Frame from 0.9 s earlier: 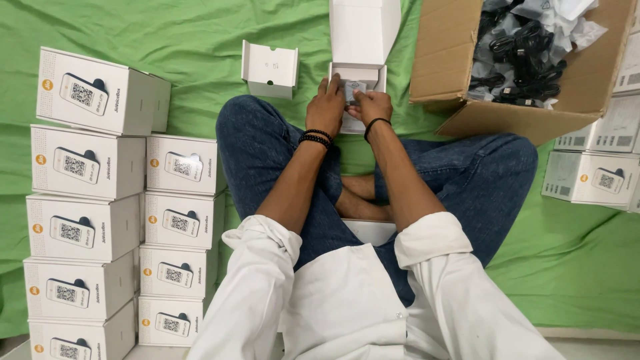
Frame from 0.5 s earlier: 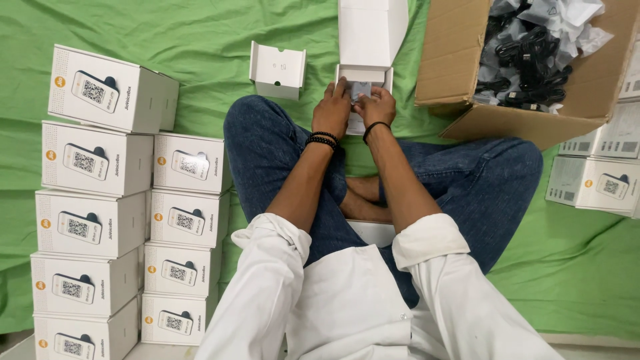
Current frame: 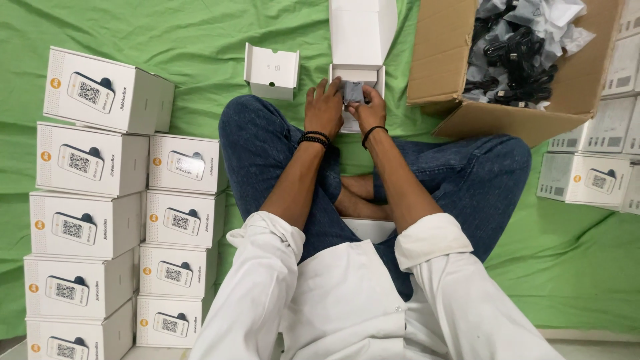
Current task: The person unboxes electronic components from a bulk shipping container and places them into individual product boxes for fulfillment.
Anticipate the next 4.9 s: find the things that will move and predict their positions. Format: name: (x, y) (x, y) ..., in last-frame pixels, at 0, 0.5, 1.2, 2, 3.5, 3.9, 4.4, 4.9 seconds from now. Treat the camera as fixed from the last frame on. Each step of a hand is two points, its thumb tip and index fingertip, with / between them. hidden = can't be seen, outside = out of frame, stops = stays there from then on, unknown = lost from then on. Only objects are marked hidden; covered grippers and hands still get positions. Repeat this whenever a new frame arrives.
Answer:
white folded cardboard insert: (271, 70) (269, 67) (334, 76) (351, 90) (346, 97) (353, 92) (351, 94) (350, 98)
left hand: (335, 108)/(339, 90) (263, 76)/(240, 59) (302, 73)/(304, 62) (322, 88)/(326, 83) (323, 101)/(315, 89) (347, 105)/(345, 100) (345, 107)/(358, 92) (354, 107)/(363, 91)
right hand: (353, 103)/(361, 86) (313, 89)/(312, 75) (357, 90)/(361, 71) (372, 102)/(378, 87) (361, 122)/(377, 95) (366, 131)/(372, 104) (365, 133)/(373, 103) (364, 137)/(374, 108)

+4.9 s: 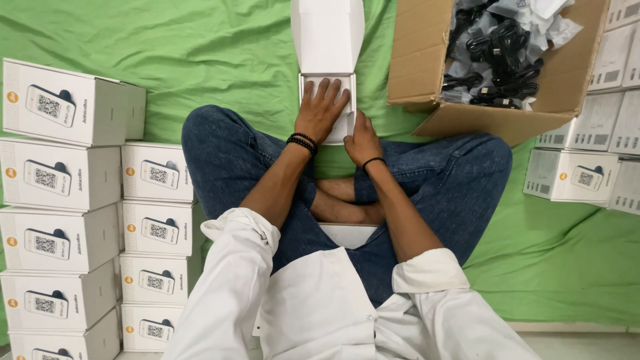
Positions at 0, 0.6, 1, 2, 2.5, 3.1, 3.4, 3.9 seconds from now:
white product box with hinged lid: (328, 100) (324, 88) (322, 91) (338, 102) (348, 102) (348, 94) stops
left hand: (336, 106)/(344, 89) (297, 42)/(270, 30) (262, 43)/(265, 30) (303, 88)/(303, 109) (305, 86)/(312, 104) (312, 94)/(309, 87) (313, 82)/(305, 102) (316, 88)/(306, 62)
right hand: (349, 137)/(358, 106) (360, 40)/(363, 33) (386, 41)/(363, 35) (369, 90)/(360, 85) (389, 81)/(371, 77) (391, 81)/(381, 75) (384, 81)/(376, 79) (363, 92)/(362, 71)

